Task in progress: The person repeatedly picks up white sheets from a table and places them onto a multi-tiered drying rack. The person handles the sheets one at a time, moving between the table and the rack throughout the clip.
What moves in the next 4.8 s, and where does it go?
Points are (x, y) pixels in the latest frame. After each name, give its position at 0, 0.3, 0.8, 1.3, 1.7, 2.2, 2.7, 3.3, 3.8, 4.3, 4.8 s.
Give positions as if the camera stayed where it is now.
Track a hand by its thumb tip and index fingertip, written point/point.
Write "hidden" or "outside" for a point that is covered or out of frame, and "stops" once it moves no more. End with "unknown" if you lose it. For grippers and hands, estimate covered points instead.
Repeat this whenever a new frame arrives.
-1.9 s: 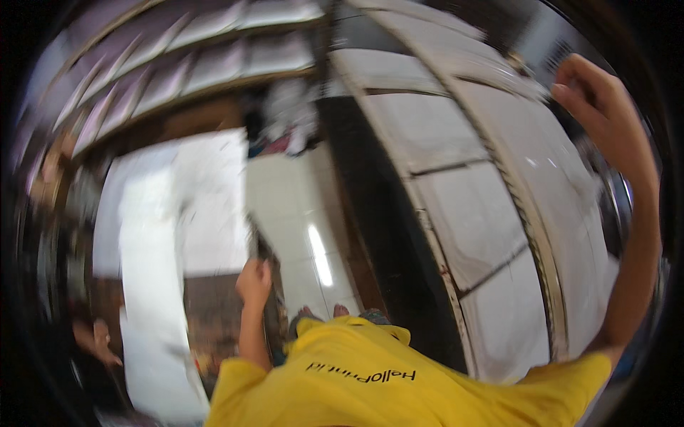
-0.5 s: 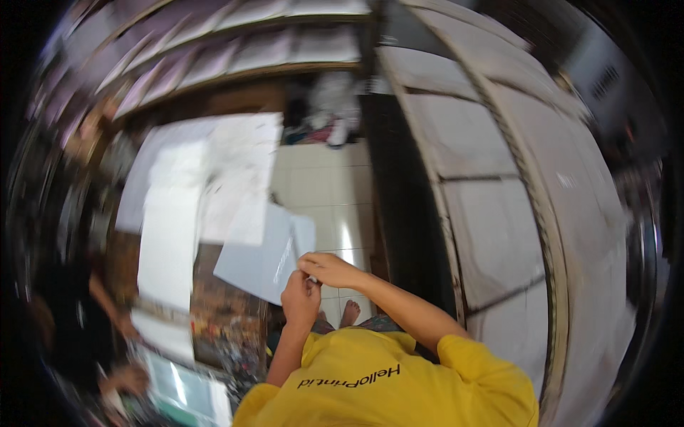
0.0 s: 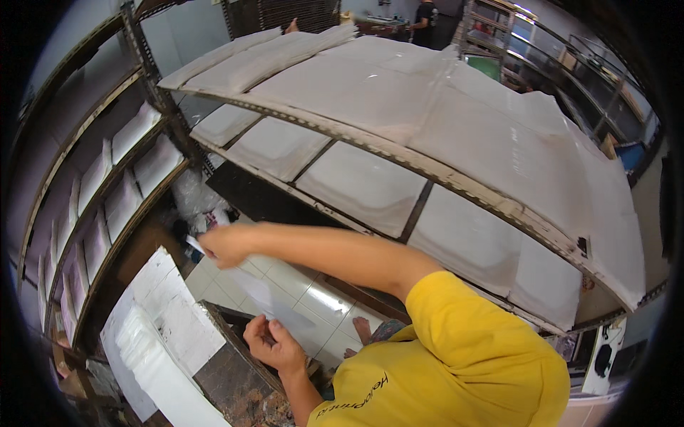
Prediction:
white translucent printed sheet: (254, 286) (228, 161) (492, 77) (498, 100) stops
white translucent printed sheet: hidden hidden hidden hidden hidden outside outside (271, 261) (469, 140) (492, 161) (492, 161)
left hand: (270, 325)/(259, 319) (276, 333)/(270, 329) (327, 336)/(325, 339) (333, 335)/(333, 337) (327, 337)/(324, 340) (253, 367)/(247, 370) (235, 389)/(230, 392) (305, 298)/(295, 290) (285, 295)/(277, 284) (306, 289)/(303, 285) (296, 292)/(293, 288)
right hand: (219, 264)/(217, 260) (244, 60)/(236, 56) (550, 70)/(552, 73) (555, 109)/(557, 112) (515, 48)/(519, 48) (156, 286)/(128, 282) (246, 341)/(235, 333) (281, 276)/(276, 271) (581, 81)/(568, 68) (579, 160)/(577, 158) (592, 144)/(590, 130)

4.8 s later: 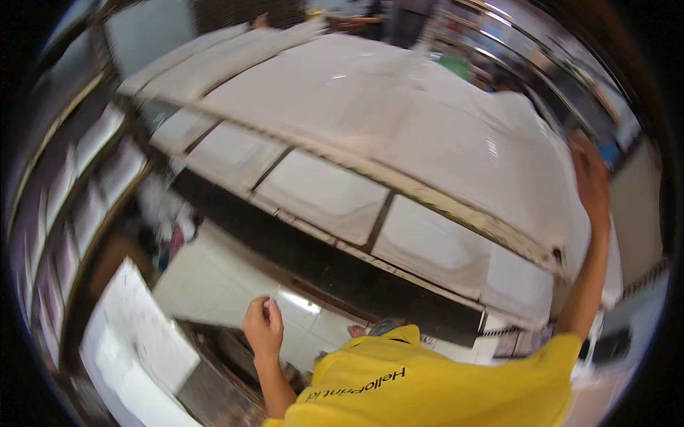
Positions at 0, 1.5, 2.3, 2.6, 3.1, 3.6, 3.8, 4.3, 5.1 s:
white translucent printed sheet: hidden outside (312, 252) (439, 187) (565, 144) (558, 172) (560, 173) (543, 147) (543, 147)
left hand: (272, 301)/(268, 297) (204, 408)/(201, 415) (346, 329)/(332, 321) (318, 329)/(314, 318) (367, 334)/(366, 336) (369, 328)/(368, 329) (372, 330)/(370, 331) (342, 339)/(338, 340) (212, 415)/(210, 420)
right hand: (578, 159)/(576, 144) (326, 313)/(326, 314) (337, 312)/(344, 305) (573, 106)/(559, 94) (612, 160)/(611, 159) (604, 190)/(603, 190) (605, 192)/(604, 195) (600, 136)/(598, 130) (258, 345)/(205, 345)

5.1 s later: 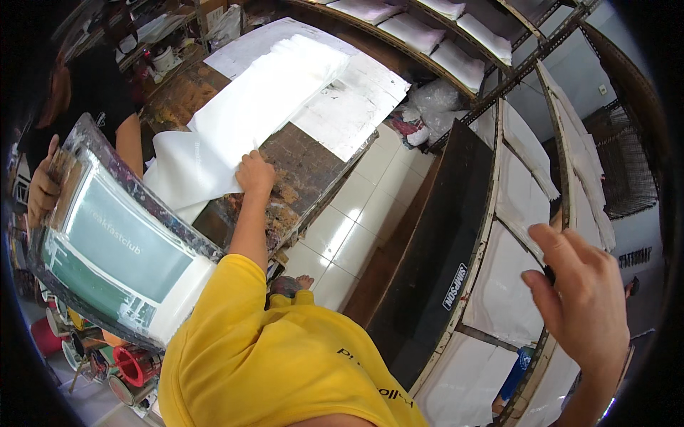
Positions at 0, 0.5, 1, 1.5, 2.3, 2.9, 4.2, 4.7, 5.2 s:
white translucent printed sheet: (198, 168) (427, 174) (543, 267) outside outside outside hidden hidden hidden
left hand: (264, 162)/(255, 157) (398, 208)/(401, 194) (498, 350)/(509, 323) (413, 318)/(411, 315) (404, 332)/(401, 328) (411, 304)/(410, 299) (327, 207)/(320, 184) stops
right hand: (540, 277)/(544, 236) (450, 233)/(455, 198) (599, 303)/(599, 289) unknown

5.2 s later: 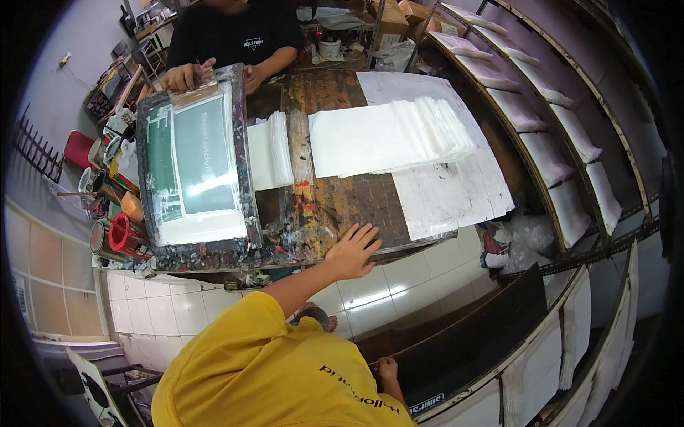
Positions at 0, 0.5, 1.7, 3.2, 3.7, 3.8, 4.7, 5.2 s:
white translucent printed sheet: (256, 155) (256, 155) (289, 167) outside outside outside hidden hidden
left hand: (373, 263)/(379, 242) (374, 264)/(380, 242) (367, 195)/(362, 186) (252, 321)/(252, 317) (228, 303)/(225, 302) (234, 313)/(230, 312) (229, 313)/(228, 313) (314, 312)/(316, 308)
right hand: (380, 358)/(379, 359) (382, 350)/(381, 351) (379, 367)/(376, 368) outside outside outside unknown

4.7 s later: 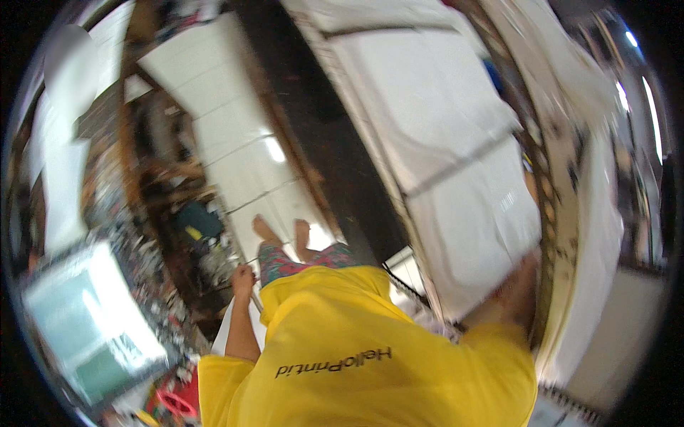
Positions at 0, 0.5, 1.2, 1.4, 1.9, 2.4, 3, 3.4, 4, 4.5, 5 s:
white translucent printed sheet: (64, 181) (64, 181) (67, 200) (73, 203) (149, 62) (285, 95) (439, 209) (441, 244) (440, 245) (474, 228) (474, 228)
left hand: (248, 266)/(250, 268) (173, 153)/(173, 153) (96, 131)/(91, 131) (93, 133)/(90, 132) (193, 96)/(195, 90) (252, 135)/(256, 124) (234, 208)/(230, 210) (245, 210)/(242, 214) (240, 219)/(237, 222) (242, 200)/(242, 198) (151, 126)/(152, 127)
right hand: (531, 246)/(535, 245) (515, 136)/(519, 131) (298, 118)/(296, 115) (284, 123)/(283, 121) (211, 105)/(217, 90) (282, 90)/(277, 91) (491, 262)/(492, 266) (479, 294)/(484, 295) (485, 294)/(494, 294) (472, 181)/(474, 168) (244, 81)/(240, 76)

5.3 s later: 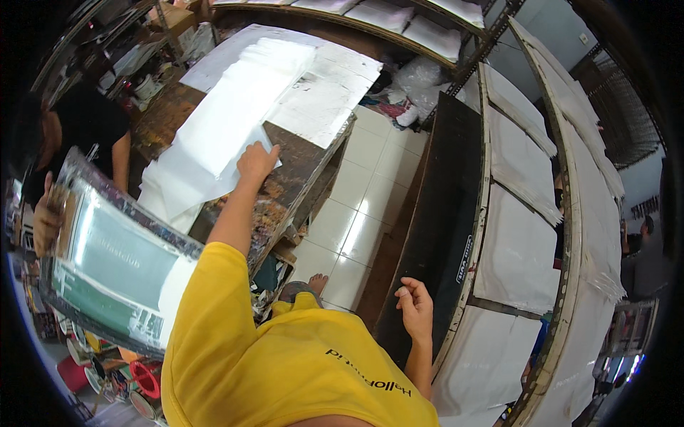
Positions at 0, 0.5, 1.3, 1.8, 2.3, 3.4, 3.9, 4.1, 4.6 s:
white translucent printed sheet: (219, 171) (297, 154) (495, 285) (505, 363) (512, 364) (513, 358) stops
white translucent printed sheet: hidden hidden hidden hidden hidden (192, 178) (182, 187) (184, 186) (397, 196)
left hand: (276, 151)/(260, 153) (345, 198)/(336, 200) (377, 282)/(365, 278) (306, 276)/(297, 274) (312, 280)/(304, 279) (320, 270)/(314, 270) (252, 163)/(239, 160) (250, 162)/(242, 162) (380, 254)/(381, 248)
right hand: (403, 289)/(402, 281) (393, 268)/(397, 254) (507, 313)/(512, 308) (489, 419)/(501, 416) (485, 420)/(493, 422) (515, 394)/(515, 396) (523, 295)/(525, 289) (472, 270)/(472, 265) (392, 248)/(396, 235)

